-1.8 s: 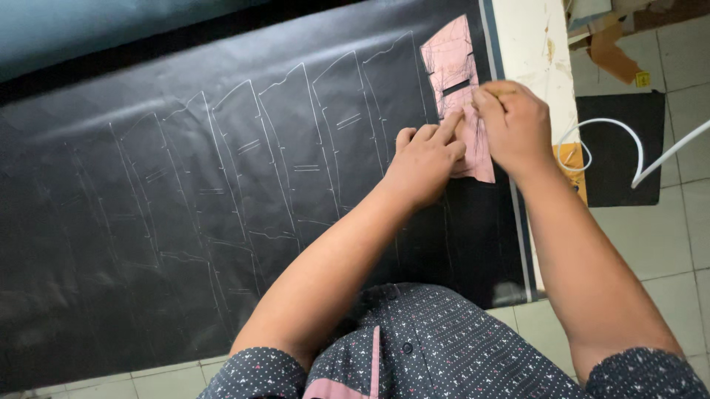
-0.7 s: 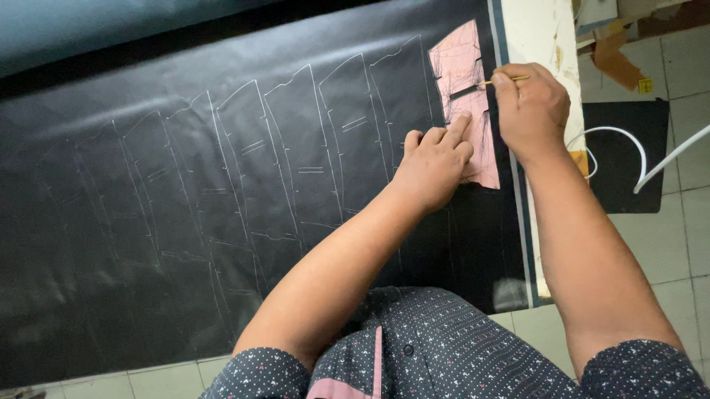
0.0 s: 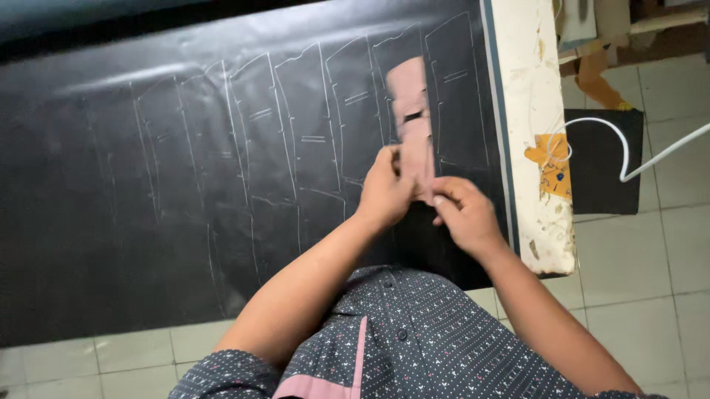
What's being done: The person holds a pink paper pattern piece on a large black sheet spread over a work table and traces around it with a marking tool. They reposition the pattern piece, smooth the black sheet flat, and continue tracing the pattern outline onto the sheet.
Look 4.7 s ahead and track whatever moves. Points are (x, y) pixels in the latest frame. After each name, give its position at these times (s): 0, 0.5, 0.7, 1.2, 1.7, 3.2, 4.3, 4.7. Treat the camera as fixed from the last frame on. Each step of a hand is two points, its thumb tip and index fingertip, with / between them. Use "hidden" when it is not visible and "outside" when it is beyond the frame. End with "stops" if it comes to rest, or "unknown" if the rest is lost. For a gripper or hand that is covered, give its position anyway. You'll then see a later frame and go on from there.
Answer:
pink notched paper pattern piece: (414, 125) (243, 213) (253, 206) (255, 203) (257, 210) outside outside (42, 258)
thin gold marking tool: (500, 164) (505, 228) (505, 230) (509, 225) (518, 226) (498, 209) stops
left hand: (413, 169)/(398, 146) (268, 247)/(245, 235) (272, 244)/(244, 229) (274, 239)/(244, 224) (269, 248)/(249, 229) (22, 340)/outside outside (61, 298)/(50, 287)
right hand: (441, 198)/(435, 186) (505, 236)/(503, 222) (505, 235)/(503, 222) (506, 231)/(505, 218) (507, 237)/(512, 221) (490, 220)/(498, 219) (496, 223)/(501, 226) (492, 219)/(497, 222)

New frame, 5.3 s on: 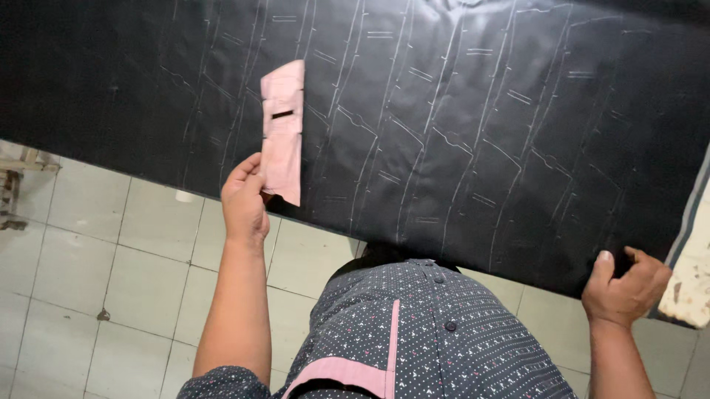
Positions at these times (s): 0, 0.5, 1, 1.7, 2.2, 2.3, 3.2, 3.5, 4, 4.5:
pink notched paper pattern piece: (283, 130) (382, 170) (478, 206) (395, 228) (225, 212) (217, 211) (251, 199) (257, 209) (263, 230) (260, 219)
thin gold marking tool: hidden hidden hidden hidden hidden (649, 329) (648, 326) (648, 325) (594, 316) hidden
large black sheet on a blue-backed roll: (344, 120) (344, 120) (344, 120) (344, 120) (344, 120) (344, 120) (357, 129) (352, 127) (354, 125) (355, 119)
left hand: (263, 174)/(262, 154) (339, 197)/(344, 178) (424, 214)/(432, 199) (347, 233)/(360, 227) (216, 205)/(239, 215) (211, 194)/(239, 206) (235, 188)/(247, 204) (239, 198)/(249, 213) (243, 221)/(251, 238) (246, 220)/(256, 227)
right hand: (606, 262)/(626, 259) (610, 260)/(626, 260) (610, 259)/(625, 259) (607, 257)/(623, 256) (621, 298)/(644, 306) (633, 303)/(643, 313) (676, 324)/(686, 345) (621, 306)/(624, 319) (565, 298)/(571, 321) (515, 293)/(528, 301)

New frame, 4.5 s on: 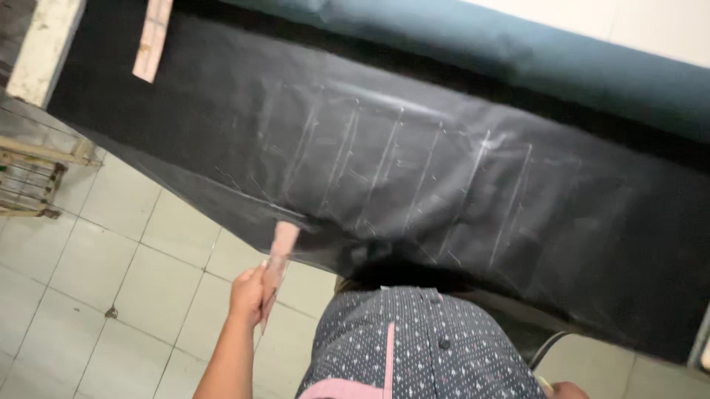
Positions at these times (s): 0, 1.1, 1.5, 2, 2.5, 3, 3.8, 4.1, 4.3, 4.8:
pink notched paper pattern piece: (277, 266) (195, 94) (290, 122) (357, 156) (347, 188) (347, 188) (347, 188) (347, 188) (345, 181) (411, 130)
narrow pink pattern strip: (153, 31) (164, 47) (303, 78) (343, 88) (334, 90) (331, 104) (339, 93) (339, 93) (339, 93) (342, 80)
thin gold marking tool: hidden (483, 232) (487, 224) (496, 176) (504, 127) (483, 136) (451, 151) (451, 158) (459, 129) (476, 67)
large black sheet on a blue-backed roll: (377, 183) (349, 115) (349, 115) (349, 115) (349, 115) (369, 82) (345, 77) stops
left hand: (264, 263)/(272, 271) (171, 77)/(148, 72) (272, 113)/(275, 110) (321, 120)/(319, 108) (323, 173)/(323, 140) (319, 187)/(318, 154) (329, 174)/(320, 136) (328, 179)/(320, 142) (329, 178)/(321, 142) (326, 136)/(317, 116)
right hand: (521, 371)/(535, 381) (478, 226)/(484, 236) (482, 215)/(488, 223) (471, 202)/(474, 207) (484, 131)/(533, 97) (542, 6)/outside (451, 147)/(464, 126) (450, 154)/(463, 131) (388, 209)/(395, 169) (463, 152)/(464, 148)

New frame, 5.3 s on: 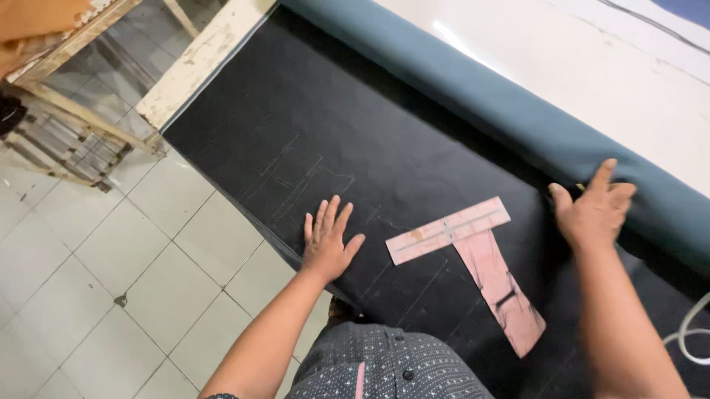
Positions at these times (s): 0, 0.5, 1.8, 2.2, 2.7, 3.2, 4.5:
thin gold marking tool: (581, 187) hidden hidden hidden hidden hidden (283, 35)
large black sheet on a blue-backed roll: (444, 205) (426, 173) (418, 183) (392, 147) (360, 128) stops
left hand: (364, 238)/(350, 203) (364, 248)/(350, 212) (220, 282)/(224, 282) (162, 255)/(166, 263) (119, 103)/(132, 111) outside outside
right hand: (553, 188)/(620, 157) (580, 129)/(600, 114) (420, 172)/(431, 175) (441, 182)/(451, 195) (330, 111)/(338, 116) (290, 18)/(297, 23) (282, 34)/(284, 34)

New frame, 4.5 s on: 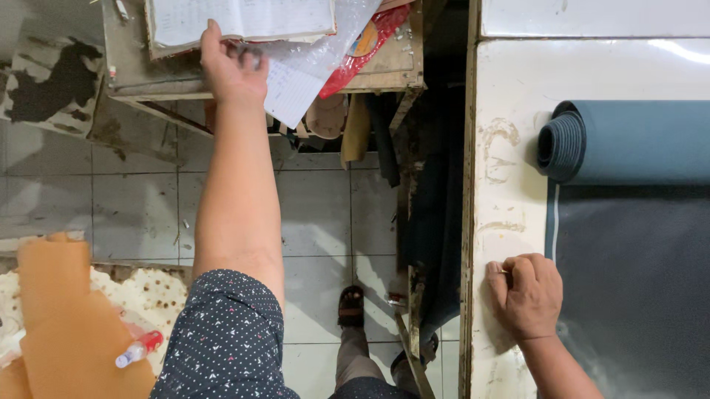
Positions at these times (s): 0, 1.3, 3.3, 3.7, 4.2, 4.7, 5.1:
thin gold marking tool: (503, 270) hidden hidden hidden outside hidden hidden
open notebook: (242, 20) (297, 124) (596, 223) (598, 239) (604, 240) stops
left hand: (205, 13)/(225, 19) (280, 188)/(283, 163) (581, 260)/(566, 249) (582, 273)/(578, 260) (506, 306)/(480, 279) (471, 304)/(435, 293) (490, 306)/(437, 295)
right hand: (492, 266)/(507, 270) (484, 254)/(500, 260) outside outside outside outside outside

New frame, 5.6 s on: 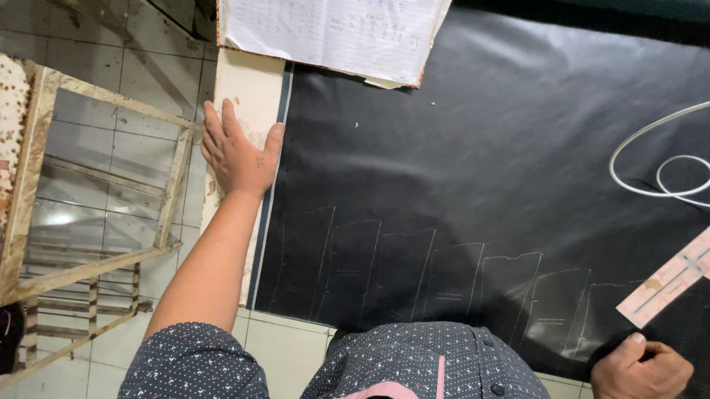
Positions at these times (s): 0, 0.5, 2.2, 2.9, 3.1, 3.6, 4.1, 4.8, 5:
pink notched paper pattern piece: outside outside outside outside (692, 262) (668, 269) (675, 265) outside outside
narrow pink pattern strip: (680, 272) (680, 272) (680, 272) (680, 272) (680, 272) (680, 272) (697, 320) outside outside
left hand: (280, 127)/(223, 100) (280, 124)/(224, 97) outside outside outside outside outside outside outside
right hand: (636, 347)/(638, 357) (633, 341)/(632, 354) (624, 330)/(638, 337) outside outside outside outside outside outside

